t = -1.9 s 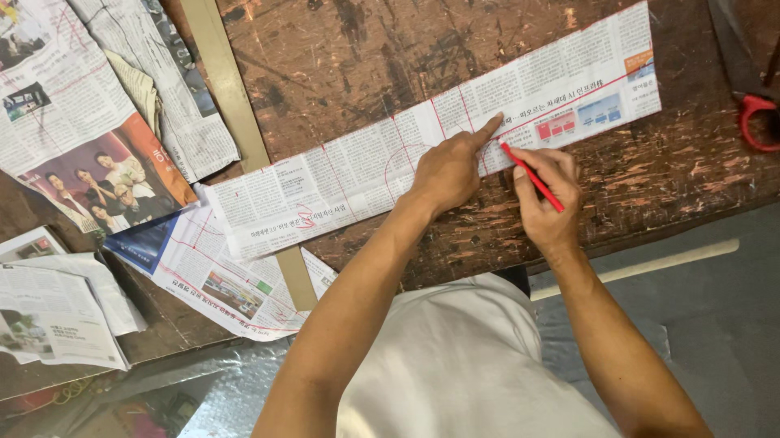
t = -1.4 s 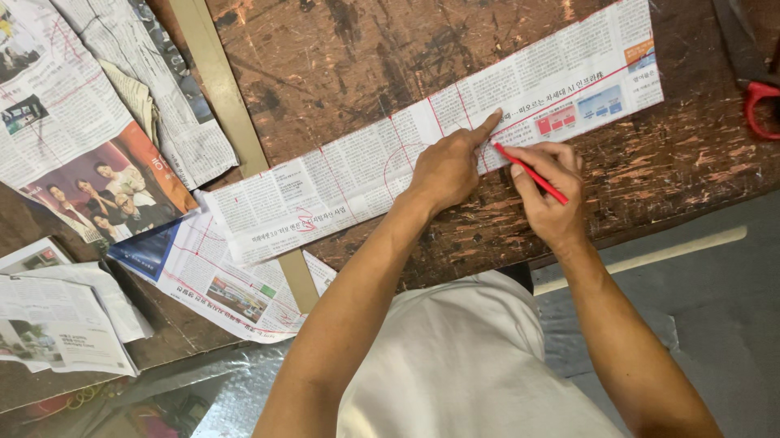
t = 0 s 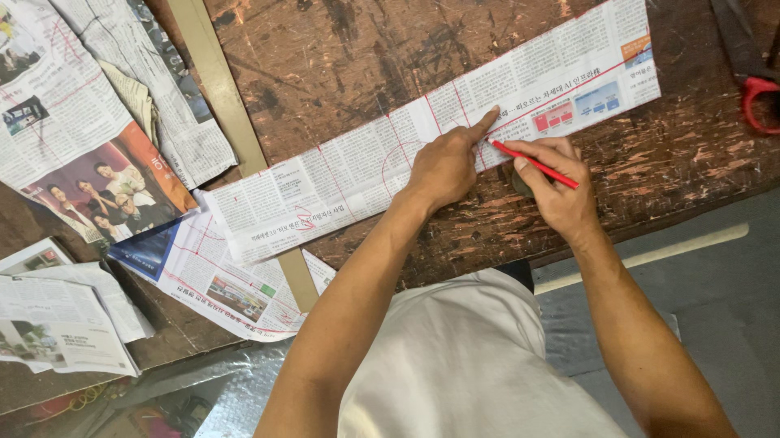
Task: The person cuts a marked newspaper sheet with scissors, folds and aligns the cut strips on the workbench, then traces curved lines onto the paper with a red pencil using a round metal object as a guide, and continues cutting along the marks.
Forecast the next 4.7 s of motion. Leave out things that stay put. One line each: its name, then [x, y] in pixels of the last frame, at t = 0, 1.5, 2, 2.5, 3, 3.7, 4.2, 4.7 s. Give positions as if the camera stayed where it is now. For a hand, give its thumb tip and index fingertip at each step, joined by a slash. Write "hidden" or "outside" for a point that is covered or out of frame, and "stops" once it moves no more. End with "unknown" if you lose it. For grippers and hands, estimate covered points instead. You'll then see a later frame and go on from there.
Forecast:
long newspaper strip with red markings: [430, 141] [430, 141] [430, 141] [424, 144] [425, 144] [418, 35] outside [394, 29]
red pencil: [534, 164] [574, 171] [667, 160] [656, 120] [651, 109] [615, 158] [584, 188] [563, 198]
round metal weight: [524, 183] [531, 178] [627, 156] hidden hidden [690, 124] stops
left hand: [470, 152]/[495, 110] [493, 160]/[499, 107] [498, 167]/[504, 103] [505, 165]/[510, 101] [415, 194]/[373, 214] [356, 24]/[333, 11] outside [467, 126]/[459, 94]
right hand: [520, 164]/[514, 144] [546, 177]/[541, 160] [634, 170]/[636, 154] [640, 141]/[629, 113] [636, 133]/[619, 114] [601, 179]/[590, 141] [570, 210]/[564, 177] [551, 219]/[540, 188]

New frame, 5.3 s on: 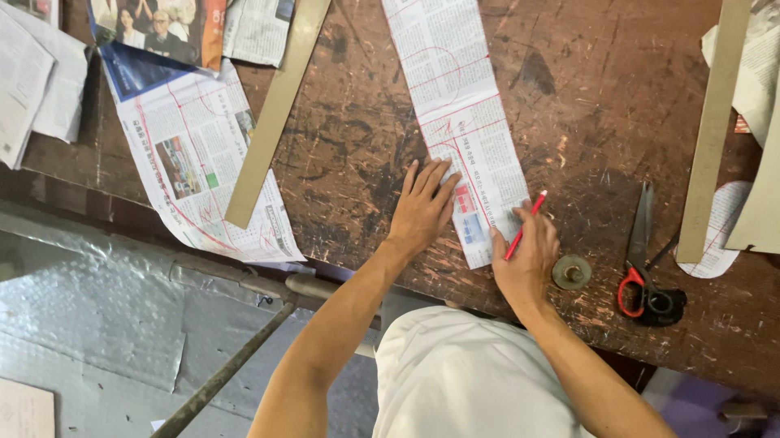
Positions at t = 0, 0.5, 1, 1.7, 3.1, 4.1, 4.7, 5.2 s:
long newspaper strip with red markings: [445, 73] [453, 67] [449, 79] [489, 166] [450, 198] [337, 95] [472, 49] [479, 95]
red pencil: [524, 226] [536, 212] [538, 209] [601, 176] [630, 252] [586, 253] [590, 268] [588, 268]
round metal weight: [570, 273] [570, 273] [570, 273] [570, 273] [605, 250] [590, 256] [594, 261] [579, 266]
left hand: [452, 199]/[456, 174] [450, 205]/[455, 178] [450, 221]/[453, 192] [487, 173]/[494, 135] [417, 180]/[411, 177] [398, 103]/[400, 85] [512, 106]/[541, 63] [489, 210]/[485, 168]
right hand: [489, 235]/[510, 212] [503, 221]/[527, 201] [501, 209]/[524, 197] [591, 181]/[590, 189] [595, 256]/[608, 236] [562, 254]/[573, 243] [549, 269]/[572, 257] [550, 273]/[575, 258]

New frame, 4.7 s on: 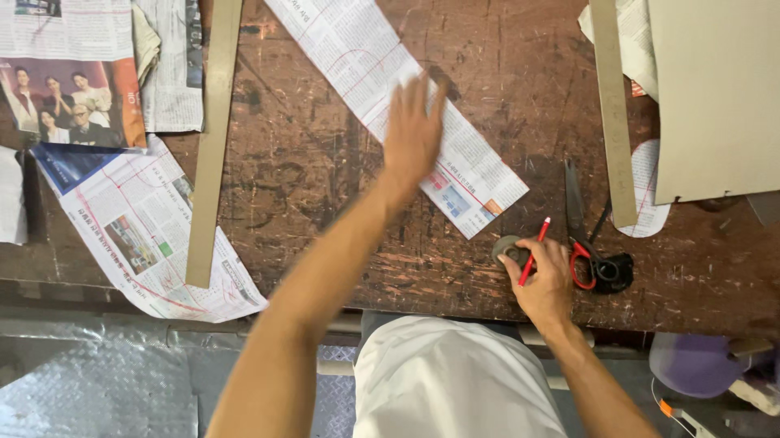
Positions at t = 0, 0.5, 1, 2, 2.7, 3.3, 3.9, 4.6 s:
long newspaper strip with red markings: [372, 75] [382, 124] [382, 162] [383, 191] stops
red pencil: [534, 252] [533, 252] [598, 180] stops
round metal weight: [509, 253] [493, 261] [477, 265] stops
scissors with red and black handles: [578, 235] [578, 235] [578, 235] [567, 243] [562, 255] [512, 310] [484, 306] [470, 301]
left hand: [429, 116]/[442, 73] [436, 216]/[422, 178] [424, 236]/[408, 184] [427, 253]/[400, 171] stops
right hand: [502, 260]/[519, 244] [504, 263]/[522, 244] [605, 213]/[591, 167] [577, 276]/[588, 247] [577, 267]/[596, 259] [522, 355]/[524, 322] [504, 345]/[492, 323] [487, 345]/[489, 322]

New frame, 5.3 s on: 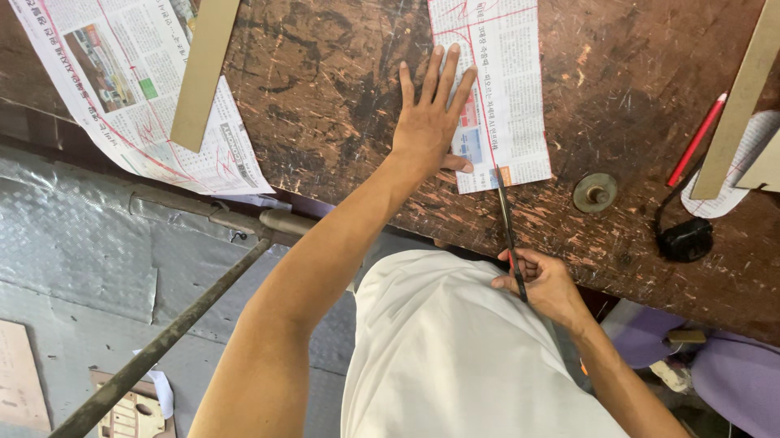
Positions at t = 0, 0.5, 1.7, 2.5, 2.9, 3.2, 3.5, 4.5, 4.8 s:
long newspaper strip with red markings: [490, 73] [490, 73] [490, 73] [487, 73] [484, 68] [486, 66] [482, 60] [475, 29] [477, 19]
scissors with red and black handles: [509, 235] [510, 234] [504, 213] [499, 187] [500, 186] [498, 176] [497, 167] [495, 143] [495, 141]
right hand: [494, 284]/[501, 264] [493, 283]/[501, 265] [485, 263]/[497, 243] [479, 239]/[491, 221] [477, 236]/[488, 218] [475, 223]/[487, 207] [475, 217]/[488, 200] [474, 195]/[485, 177] [474, 192]/[483, 173]

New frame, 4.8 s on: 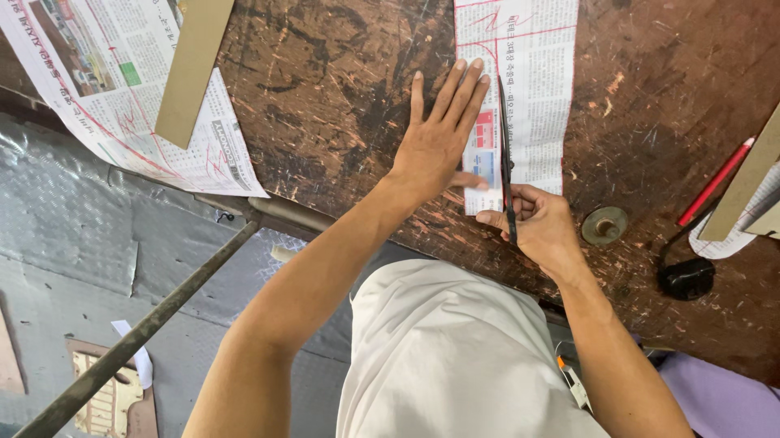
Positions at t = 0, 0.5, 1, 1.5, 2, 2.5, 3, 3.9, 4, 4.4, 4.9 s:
long newspaper strip with red markings: [522, 71] [525, 51] [530, 33] [529, 15] outside outside outside outside outside outside outside
scissors with red and black handles: [507, 164] [508, 161] [511, 155] [515, 148] [522, 143] [530, 136] [547, 127] [578, 96] [578, 92] [587, 79] [592, 58]
left hand: [482, 183]/[480, 80] [466, 111]/[482, 52] [465, 112]/[490, 21] [465, 113]/[489, 19] [468, 114]/[490, 19] [467, 112]/[490, 17] [466, 110]/[494, 17] [472, 109]/[498, 14] [472, 111]/[497, 11] [472, 111]/outside [471, 108]/outside
right hand: [481, 217]/[491, 195] [483, 217]/[493, 195] [487, 211]/[495, 189] [494, 208]/[499, 187] [507, 203]/[508, 183] [523, 197]/[522, 173] [550, 189]/[541, 167] [605, 148]/[593, 130] [609, 143]/[598, 125] [628, 121]/[618, 101] [644, 100]/[629, 80]

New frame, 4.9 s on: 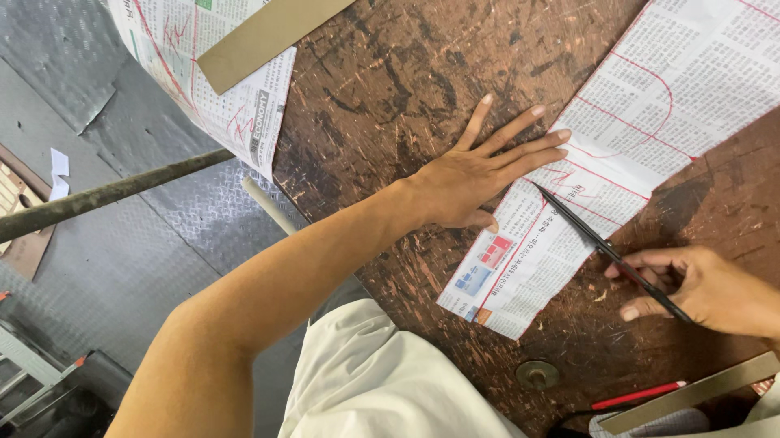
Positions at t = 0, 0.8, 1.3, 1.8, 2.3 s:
long newspaper strip with red markings: [622, 140] [622, 143] [622, 144] [606, 158] [606, 158]
scissors with red and black handles: [604, 247] [613, 233] [610, 229] [651, 295] [633, 328]
small rounded newspaper piece: hidden hidden hidden [470, 255] [449, 253]
left hand: [484, 232]/[562, 153] [486, 234]/[562, 152] [485, 233]/[563, 151] [473, 225]/[557, 161] [423, 224]/[476, 225]
right hand: [618, 314]/[620, 283] [638, 300]/[631, 265] [640, 296]/[634, 259] [619, 355]/[636, 328] [585, 363]/[645, 351]

